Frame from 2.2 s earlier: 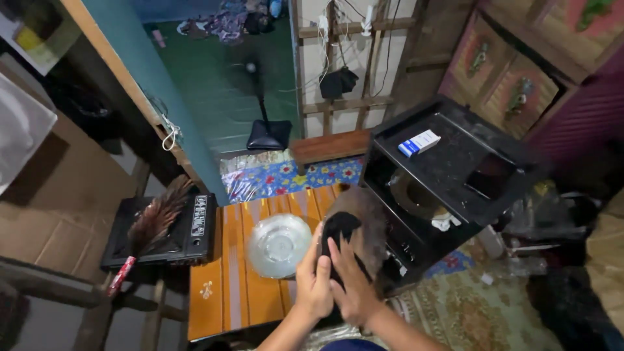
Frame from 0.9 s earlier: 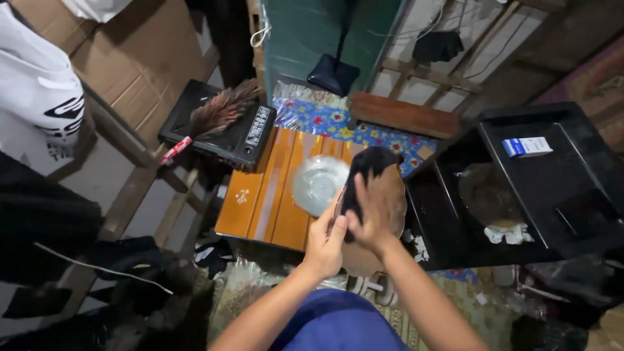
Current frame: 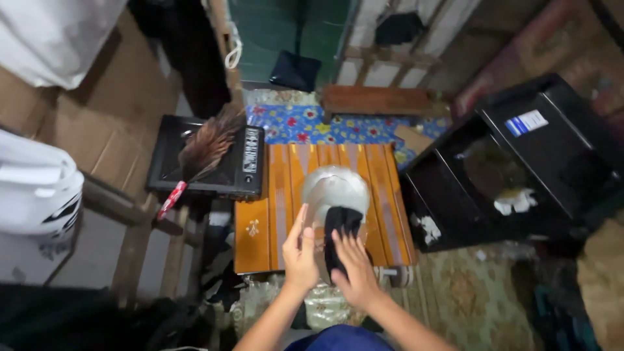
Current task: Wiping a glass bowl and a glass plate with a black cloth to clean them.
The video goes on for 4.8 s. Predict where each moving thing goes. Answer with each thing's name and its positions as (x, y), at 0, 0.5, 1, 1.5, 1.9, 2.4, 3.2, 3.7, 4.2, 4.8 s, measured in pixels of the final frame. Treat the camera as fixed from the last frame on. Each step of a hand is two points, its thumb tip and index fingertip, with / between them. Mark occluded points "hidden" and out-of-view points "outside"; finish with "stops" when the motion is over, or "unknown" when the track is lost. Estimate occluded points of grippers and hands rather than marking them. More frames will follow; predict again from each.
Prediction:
scalloped clear glass plate: (341, 234) (363, 257) outside outside outside outside (403, 249) (448, 216) (561, 209) (530, 191)
black cloth: (341, 232) (367, 280) outside outside outside outside (418, 256) (459, 234) (526, 221) (525, 197)
left hand: (313, 229)/(306, 206) (307, 222)/(323, 219) outside outside outside (410, 350)/(424, 345) (384, 258)/(396, 256) (431, 235)/(438, 226) (555, 244)/(553, 222) (519, 220)/(515, 209)
right hand: (331, 271)/(337, 233) (378, 295)/(371, 278) outside/(559, 345) outside outside outside (412, 283)/(426, 252) (456, 257)/(462, 229) (541, 237)/(531, 205) (518, 229)/(524, 196)

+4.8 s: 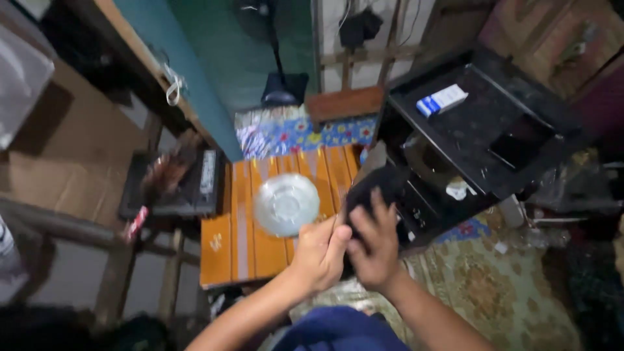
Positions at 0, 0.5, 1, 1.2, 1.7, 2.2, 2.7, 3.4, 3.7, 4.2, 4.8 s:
scalloped clear glass plate: (363, 195) (274, 176) (309, 182) (321, 205) (322, 212) (328, 210) (331, 206) (302, 223) (336, 234) (330, 237) (318, 216)
black cloth: (372, 200) (299, 201) (322, 195) (328, 192) (331, 195) (332, 194) (349, 218) (350, 216) (317, 219) (352, 191) (314, 226)
left hand: (344, 228)/(356, 214) (247, 212)/(268, 191) (267, 210)/(293, 200) (291, 231)/(309, 217) (301, 235)/(315, 229) (312, 233)/(317, 240) (338, 267)/(334, 230) (256, 228)/(275, 201) (288, 234)/(305, 211) (297, 237)/(313, 212) (277, 223)/(286, 196)
right hand: (365, 235)/(375, 198) (282, 228)/(302, 192) (300, 237)/(314, 201) (316, 232)/(323, 196) (316, 241)/(318, 208) (322, 235)/(328, 197) (376, 224)/(349, 218) (338, 239)/(357, 211) (308, 260)/(299, 220) (322, 225)/(329, 190) (309, 258)/(312, 215)

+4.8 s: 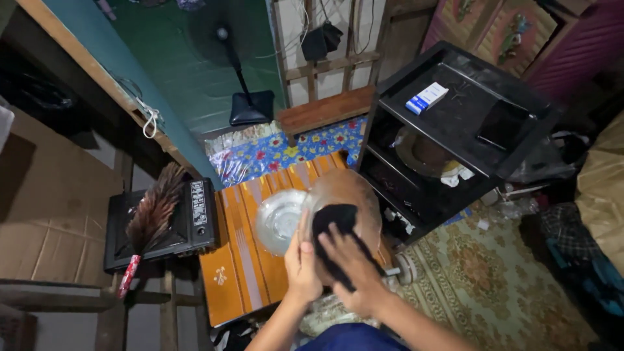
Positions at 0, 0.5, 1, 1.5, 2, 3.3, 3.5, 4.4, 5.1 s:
scalloped clear glass plate: (341, 226) (338, 230) (328, 230) (315, 226) (304, 222) (314, 232) (331, 240) (330, 217) (336, 228)
black cloth: (336, 237) (339, 230) (338, 231) (332, 214) (325, 208) (307, 245) (319, 204) (319, 229) (317, 211)
left hand: (303, 241)/(302, 212) (307, 244)/(306, 213) (301, 246)/(298, 215) (289, 244)/(287, 211) (273, 254)/(270, 214) (291, 255)/(278, 226) (300, 250)/(295, 223) (303, 231)/(295, 205) (303, 239)/(297, 214)
right hand: (337, 270)/(334, 227) (330, 269)/(329, 228) (331, 267)/(327, 230) (320, 250)/(321, 211) (311, 244)/(312, 201) (304, 283)/(299, 239) (311, 246)/(308, 204) (318, 271)/(313, 228) (314, 248)/(310, 212)

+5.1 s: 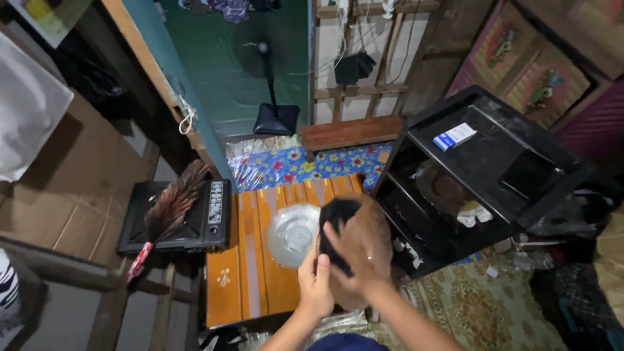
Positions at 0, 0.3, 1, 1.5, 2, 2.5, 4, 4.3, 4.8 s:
scalloped clear glass plate: (356, 249) (332, 239) (334, 244) (321, 249) (321, 252) (322, 249) (374, 255) (352, 244) (308, 257)
black cloth: (337, 229) (340, 238) (321, 247) (317, 260) (327, 254) (333, 243) (385, 219) (343, 254) (319, 264)
left hand: (322, 255)/(318, 229) (309, 255)/(299, 226) (313, 263)/(301, 233) (300, 268)/(287, 238) (306, 270)/(292, 239) (309, 269)/(296, 238) (347, 260)/(342, 229) (329, 265)/(318, 232) (293, 276)/(279, 247)
right hand: (329, 266)/(331, 229) (328, 271)/(333, 231) (316, 293)/(315, 251) (313, 305)/(310, 258) (319, 291)/(318, 251) (321, 279)/(327, 238) (359, 247)/(372, 208) (336, 303)/(336, 258) (315, 301)/(311, 262)

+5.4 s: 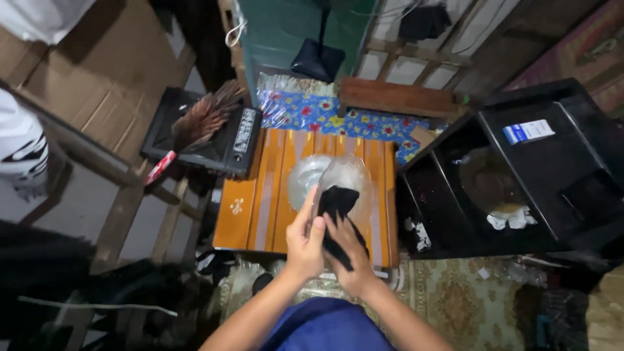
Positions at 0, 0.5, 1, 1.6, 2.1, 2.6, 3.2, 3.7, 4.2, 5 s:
scalloped clear glass plate: (341, 205) (394, 209) (422, 195) (397, 230) (392, 196) (404, 211) (399, 193) (398, 198) (406, 214) (379, 212)
black cloth: (338, 216) (391, 212) (419, 207) (446, 256) (481, 230) (456, 201) (408, 211) (403, 206) (414, 209) (398, 204)
left hand: (322, 216)/(315, 187) (370, 209)/(369, 180) (390, 192)/(391, 165) (347, 184)/(350, 165) (342, 196)/(358, 179) (378, 207)/(398, 202) (364, 190)/(385, 183) (368, 205)/(377, 213) (382, 221)/(394, 218) (359, 228)/(372, 214)
right hand: (323, 255)/(326, 219) (368, 240)/(388, 204) (391, 236)/(410, 201) (437, 261)/(437, 243) (474, 253)/(490, 201) (442, 211)/(461, 180) (390, 239)/(407, 209) (391, 232)/(405, 207) (395, 235)/(414, 203) (398, 214)/(404, 186)

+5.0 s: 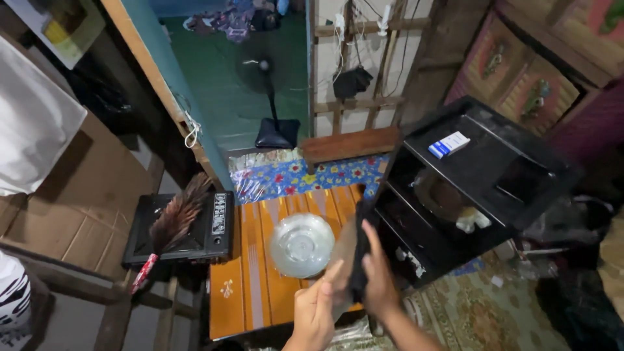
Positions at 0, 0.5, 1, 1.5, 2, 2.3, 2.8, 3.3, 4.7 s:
scalloped clear glass plate: (346, 261) (336, 272) (356, 286) (363, 283) (367, 273) (353, 276) (338, 298) (349, 282) (324, 272)
black cloth: (363, 249) (358, 264) (376, 266) (380, 266) (374, 290) (370, 286) (381, 301) (342, 284) (337, 261)
left hand: (331, 282)/(342, 265) (316, 295)/(330, 275) (339, 303)/(351, 283) (348, 305)/(361, 290) (357, 310)/(358, 283) (382, 338)/(372, 295) (293, 309)/(294, 275) (318, 303)/(314, 269) (302, 286)/(296, 259)
right hand: (364, 258)/(364, 230) (359, 280)/(362, 244) (373, 282)/(376, 243) (374, 291)/(378, 255) (375, 288)/(371, 266) (405, 270)/(368, 275) (383, 292)/(378, 279) (339, 327)/(328, 283) (338, 300)/(328, 258)

